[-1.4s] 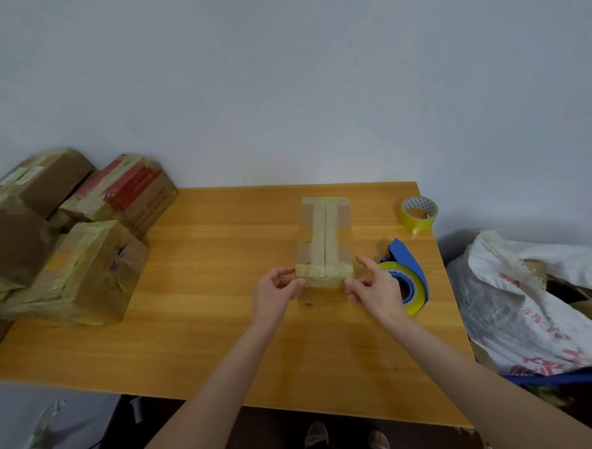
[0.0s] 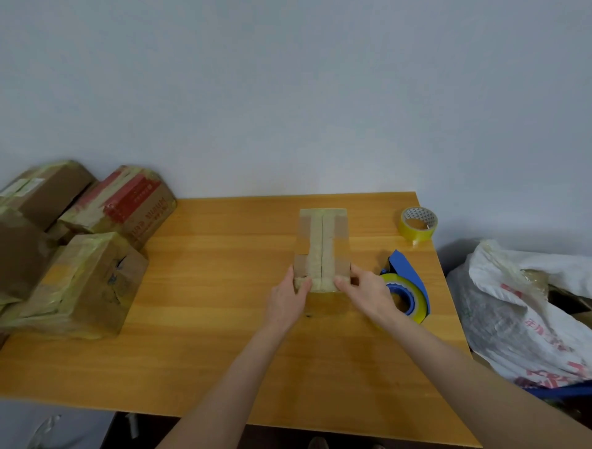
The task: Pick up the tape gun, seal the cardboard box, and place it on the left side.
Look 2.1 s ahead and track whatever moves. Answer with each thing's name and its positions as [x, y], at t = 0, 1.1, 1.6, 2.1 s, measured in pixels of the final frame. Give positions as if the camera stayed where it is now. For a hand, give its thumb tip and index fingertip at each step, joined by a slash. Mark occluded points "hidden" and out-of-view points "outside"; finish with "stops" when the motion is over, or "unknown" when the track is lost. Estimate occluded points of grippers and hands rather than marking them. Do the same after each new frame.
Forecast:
small taped cardboard box: [322, 254] [273, 218] [185, 199] [140, 193]
left hand: [309, 275]/[291, 262] [260, 242]/[253, 225] [172, 220]/[169, 207] [123, 202]/[123, 189]
right hand: [334, 275]/[341, 266] [275, 247]/[299, 222] [185, 226]/[218, 203] [144, 212]/[171, 198]

